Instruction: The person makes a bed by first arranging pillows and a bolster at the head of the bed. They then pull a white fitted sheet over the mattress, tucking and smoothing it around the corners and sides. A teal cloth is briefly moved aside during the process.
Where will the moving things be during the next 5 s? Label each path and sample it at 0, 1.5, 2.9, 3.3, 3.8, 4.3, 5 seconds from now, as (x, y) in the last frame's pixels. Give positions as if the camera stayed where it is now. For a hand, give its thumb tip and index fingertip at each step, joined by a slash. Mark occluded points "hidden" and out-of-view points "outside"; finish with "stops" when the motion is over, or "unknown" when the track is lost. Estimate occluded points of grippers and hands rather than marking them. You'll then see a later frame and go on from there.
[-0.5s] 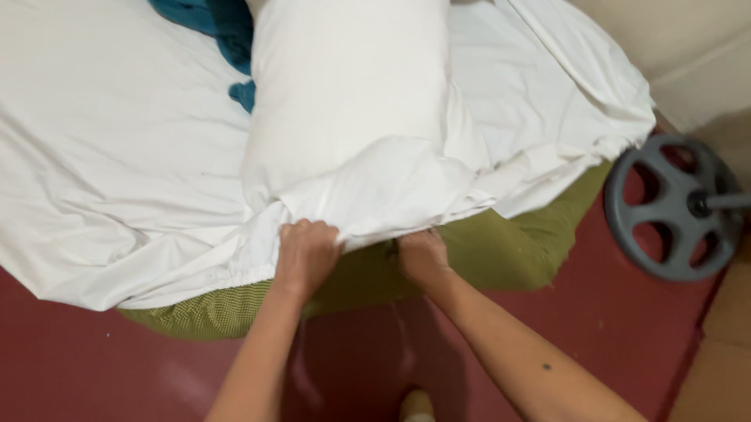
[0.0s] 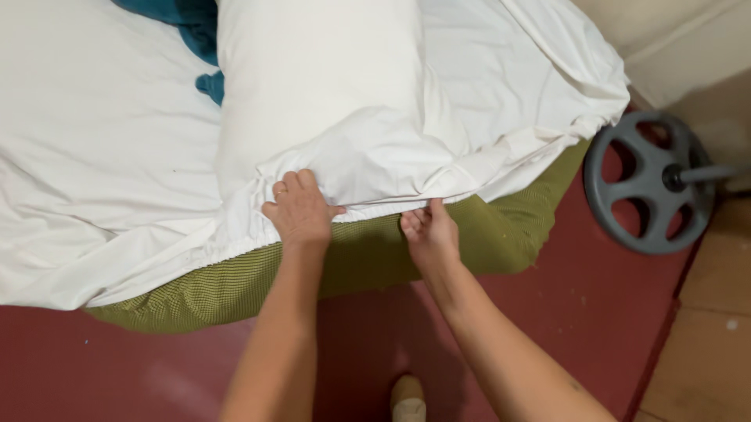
white fitted sheet: (329, 164) (305, 211) (279, 180) (284, 189) (287, 204) (311, 259) (351, 274)
left hand: (344, 210)/(307, 185) (284, 292)/(286, 305) (207, 255)/(214, 269) (227, 297)/(227, 297) (242, 293)/(258, 296) (266, 335)/(255, 361) (318, 382)/(297, 389)
right hand: (435, 195)/(426, 200) (382, 194)/(386, 168) (312, 201)/(282, 180) (311, 219)/(275, 196) (313, 263)/(267, 217) (326, 384)/(273, 337) (405, 412)/(397, 391)

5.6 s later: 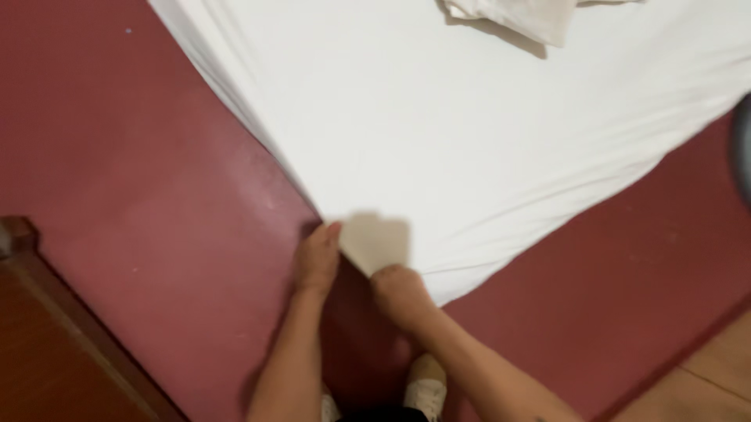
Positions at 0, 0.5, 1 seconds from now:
white fitted sheet: (434, 117) (431, 202) (431, 202)
left hand: (341, 223)/(337, 233) (312, 300)/(301, 292) (251, 216)/(258, 216)
right hand: (380, 288)/(379, 287) (381, 354)/(389, 348) (332, 263)/(334, 256)

